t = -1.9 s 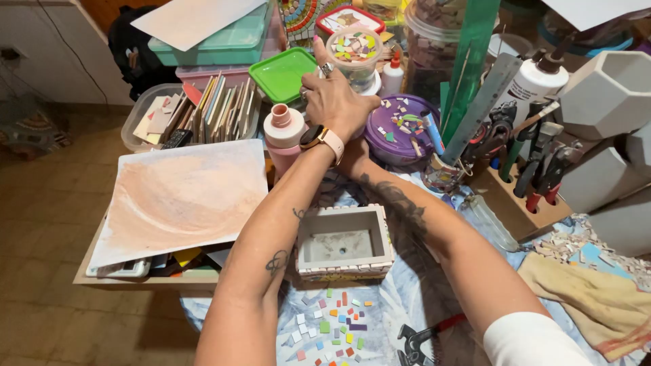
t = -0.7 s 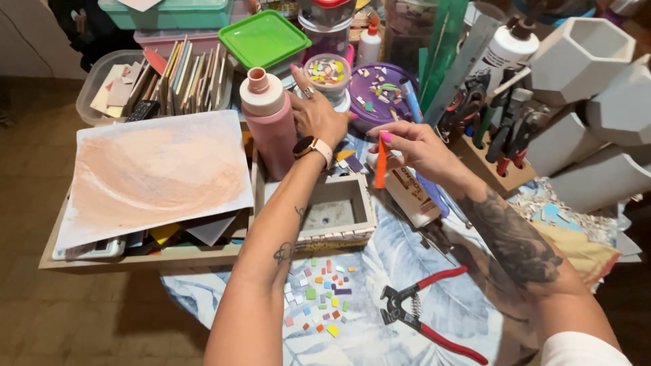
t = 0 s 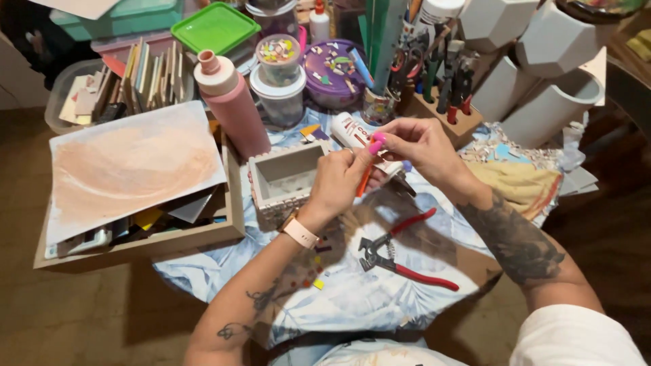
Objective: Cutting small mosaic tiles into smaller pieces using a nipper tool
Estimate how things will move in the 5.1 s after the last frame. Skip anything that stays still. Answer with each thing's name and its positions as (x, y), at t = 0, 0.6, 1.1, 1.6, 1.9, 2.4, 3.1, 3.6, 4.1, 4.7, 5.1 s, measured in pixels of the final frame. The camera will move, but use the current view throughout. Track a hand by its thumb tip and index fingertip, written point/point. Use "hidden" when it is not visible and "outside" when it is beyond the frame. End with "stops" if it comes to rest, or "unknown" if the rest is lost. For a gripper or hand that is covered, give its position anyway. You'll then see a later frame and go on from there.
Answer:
red-handled tile nippers: (395, 255) (395, 255) (395, 255) (391, 243) (405, 230) (404, 230) (362, 233) (362, 235) (363, 237) (364, 235) (364, 228)
long orange tile strip: (366, 175) (397, 195) (397, 194) (317, 228) (305, 237) (285, 248) (289, 251) stops
left hand: (377, 142)/(381, 169) (406, 239)/(414, 199) (469, 313)/(481, 302) (326, 229)/(321, 223) (313, 233)/(313, 229) (302, 245)/(295, 244) (306, 248)/(299, 244) (305, 250)/(300, 246) (307, 250)/(302, 246) (295, 244)/(307, 236) (294, 242)/(305, 236)
right hand: (375, 138)/(373, 133) (395, 158)/(393, 156) (400, 163)/(395, 164) (387, 262)/(406, 243) (412, 258)/(428, 260) (386, 252)/(384, 230) (374, 243)/(359, 229) (376, 242)/(357, 227) (376, 248)/(362, 235) (380, 250)/(374, 240) (377, 245)/(373, 233)

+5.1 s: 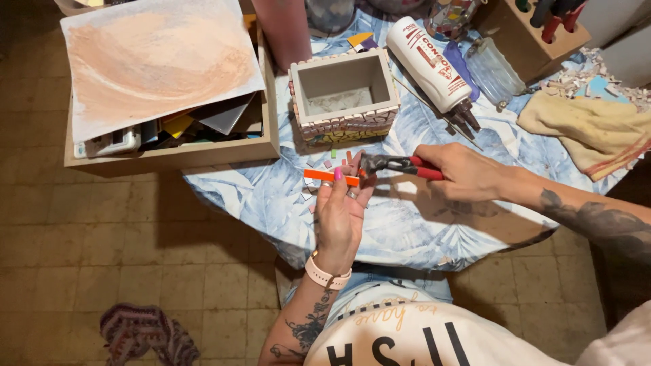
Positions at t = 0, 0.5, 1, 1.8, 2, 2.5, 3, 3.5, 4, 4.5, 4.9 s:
red-handled tile nippers: (404, 166) (432, 161) (453, 168) (488, 195) (496, 196) (498, 195) (473, 184) (477, 189) (461, 194) (467, 167) (462, 172)
long orange tile strip: (332, 177) (336, 184) (374, 171) (433, 182) stops
small orange tile piece: (363, 174) (371, 178) (392, 185) (426, 197) (429, 211) (436, 203) (438, 200) (440, 197) (433, 200) (413, 168) (420, 173)
left hand: (336, 172)/(349, 167) (339, 181)/(357, 180) (387, 180)/(396, 183) (419, 186)/(424, 198) (435, 198)/(423, 217) (437, 198)/(428, 224) (422, 185)/(419, 217) (429, 193)/(423, 224) (432, 203)/(426, 209) (408, 164)/(414, 187) (415, 168)/(409, 189)
right hand: (429, 185)/(425, 172) (389, 202)/(401, 184) (407, 187)/(425, 174) (427, 211)/(457, 196) (426, 216)/(456, 199) (433, 205)/(463, 191) (470, 200)/(469, 177) (435, 202)/(445, 189) (441, 204)/(444, 187) (492, 185)/(477, 170) (487, 185)/(474, 168)

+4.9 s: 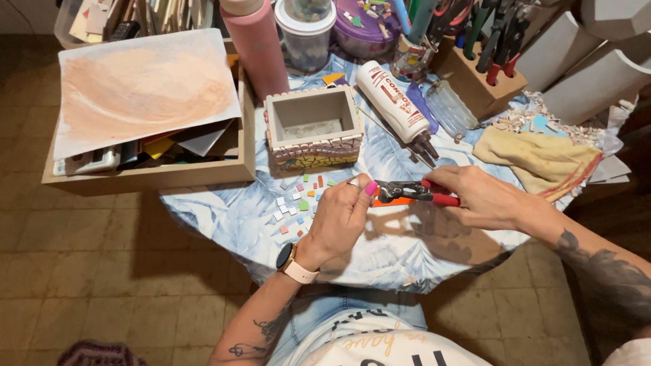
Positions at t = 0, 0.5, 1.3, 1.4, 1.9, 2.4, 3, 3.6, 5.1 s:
red-handled tile nippers: (417, 192) (420, 195) (422, 196) (422, 196) (421, 197) (422, 200) (422, 201) (422, 201) (455, 195)
left hand: (370, 186)/(368, 206) (374, 188)/(370, 208) (376, 190)/(374, 209) (376, 189)/(374, 210) (376, 191)/(371, 212) (378, 193)/(373, 213) (380, 193)/(373, 212) (380, 194)/(374, 212) (365, 194)/(374, 220)
right hand: (440, 205)/(429, 190) (443, 206)/(430, 190) (449, 209)/(440, 198) (446, 206)/(434, 195) (444, 208)/(431, 195) (440, 210)/(438, 202) (444, 217)/(430, 198) (438, 215)/(427, 198) (441, 210)/(433, 211)

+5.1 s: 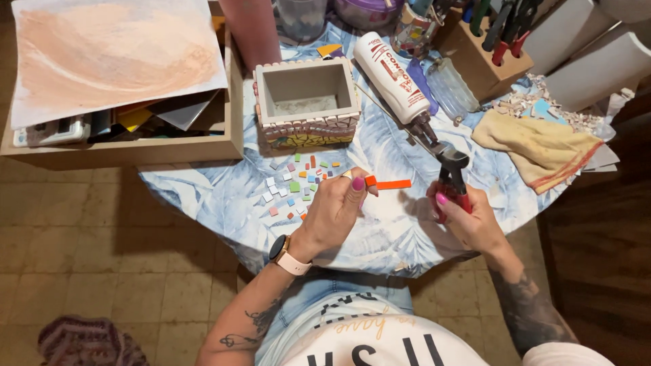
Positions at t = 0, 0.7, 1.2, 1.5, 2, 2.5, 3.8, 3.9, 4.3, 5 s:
red-handled tile nippers: (452, 181) (459, 178) (455, 175) (438, 186) (456, 178) (469, 177) (463, 184) (453, 190) (438, 193) (435, 196)
long orange tile strip: (390, 185) (390, 185) (390, 185) (390, 185) (390, 185) (390, 185) (377, 193) (383, 187) (385, 195) (383, 197)
small orange tile piece: (370, 181) (352, 202) (342, 213) (337, 219) stops
left hand: (361, 178)/(368, 205) (356, 229)/(347, 242) (336, 217)/(345, 212) (334, 199)/(329, 193) (350, 218)/(340, 214) (376, 192)/(381, 179) (382, 189)/(384, 188) (384, 192)/(388, 197) (394, 193)/(394, 197) (383, 195)/(387, 196)
right hand: (437, 197)/(428, 197) (440, 198)/(434, 193) (435, 196)/(431, 193) (422, 213)/(420, 198) (434, 200)/(429, 192) (443, 201)/(437, 189) (449, 206)/(448, 199) (454, 207)/(451, 185) (474, 212)/(448, 185) (463, 213)/(438, 188)

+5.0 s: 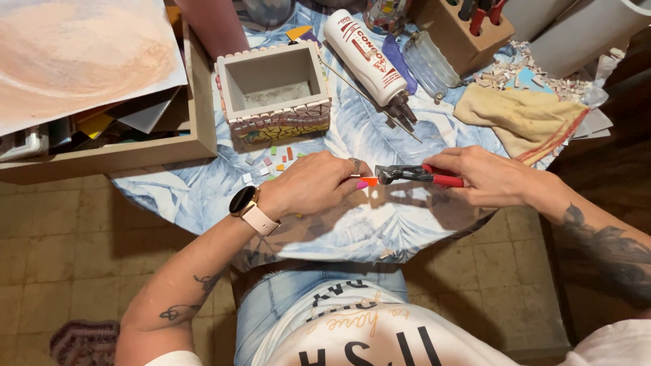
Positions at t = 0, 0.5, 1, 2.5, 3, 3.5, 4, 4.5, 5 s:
red-handled tile nippers: (419, 176) (415, 179) (420, 180) (405, 180) (404, 181) (401, 167) (395, 158) (465, 121) (547, 161)
long orange tile strip: (364, 181) (363, 182) (371, 183) (357, 186) (355, 188) (352, 174) (343, 163) (351, 156) (359, 148)
small orange tile piece: hidden hidden hidden hidden hidden hidden (406, 185) (430, 183) (455, 181)
left hand: (361, 180)/(367, 180) (365, 182)/(368, 181) (373, 181)/(373, 185) (357, 187)/(355, 197) (358, 188)/(352, 197) (354, 177)/(353, 181) (344, 168)/(339, 165) (369, 158)/(373, 147) (458, 194)/(456, 169)
right hand: (448, 191)/(422, 167) (448, 194)/(423, 171) (448, 196)/(434, 179) (432, 193)/(415, 179) (429, 194)/(415, 179) (422, 180)/(409, 162) (413, 166)/(410, 150) (460, 122)/(467, 108) (517, 157)/(514, 143)

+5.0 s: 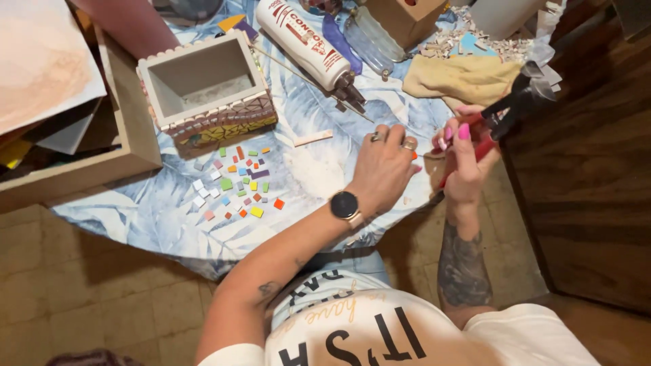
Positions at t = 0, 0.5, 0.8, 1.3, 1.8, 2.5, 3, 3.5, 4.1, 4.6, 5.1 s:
red-handled tile nippers: (492, 124) (429, 137) (430, 136) (430, 135) (394, 153) (363, 169) (350, 183) (367, 157) (346, 150) (352, 154) (354, 156)
small orange tile piece: (414, 156) (346, 160) (298, 163) (298, 164) (322, 181) (329, 181) hidden hidden (301, 152) (307, 157) (310, 160)
left hand: (417, 168)/(412, 143) (323, 170)/(325, 157) (299, 176)/(296, 150) (297, 182)/(290, 151) (309, 186)/(302, 154) (312, 188)/(322, 179) (317, 193)/(321, 197) (307, 174)/(316, 193) (287, 150)/(294, 173) (296, 152)/(297, 172) (300, 154)/(299, 174)
right hand: (464, 124)/(460, 110) (404, 145)/(397, 132) (395, 148)/(397, 131) (388, 153)/(395, 132) (349, 183)/(360, 160) (319, 188)/(335, 175) (319, 203)/(329, 185) (338, 179)/(338, 167) (372, 162)/(350, 145) (379, 169)/(352, 147) (380, 171)/(357, 148)

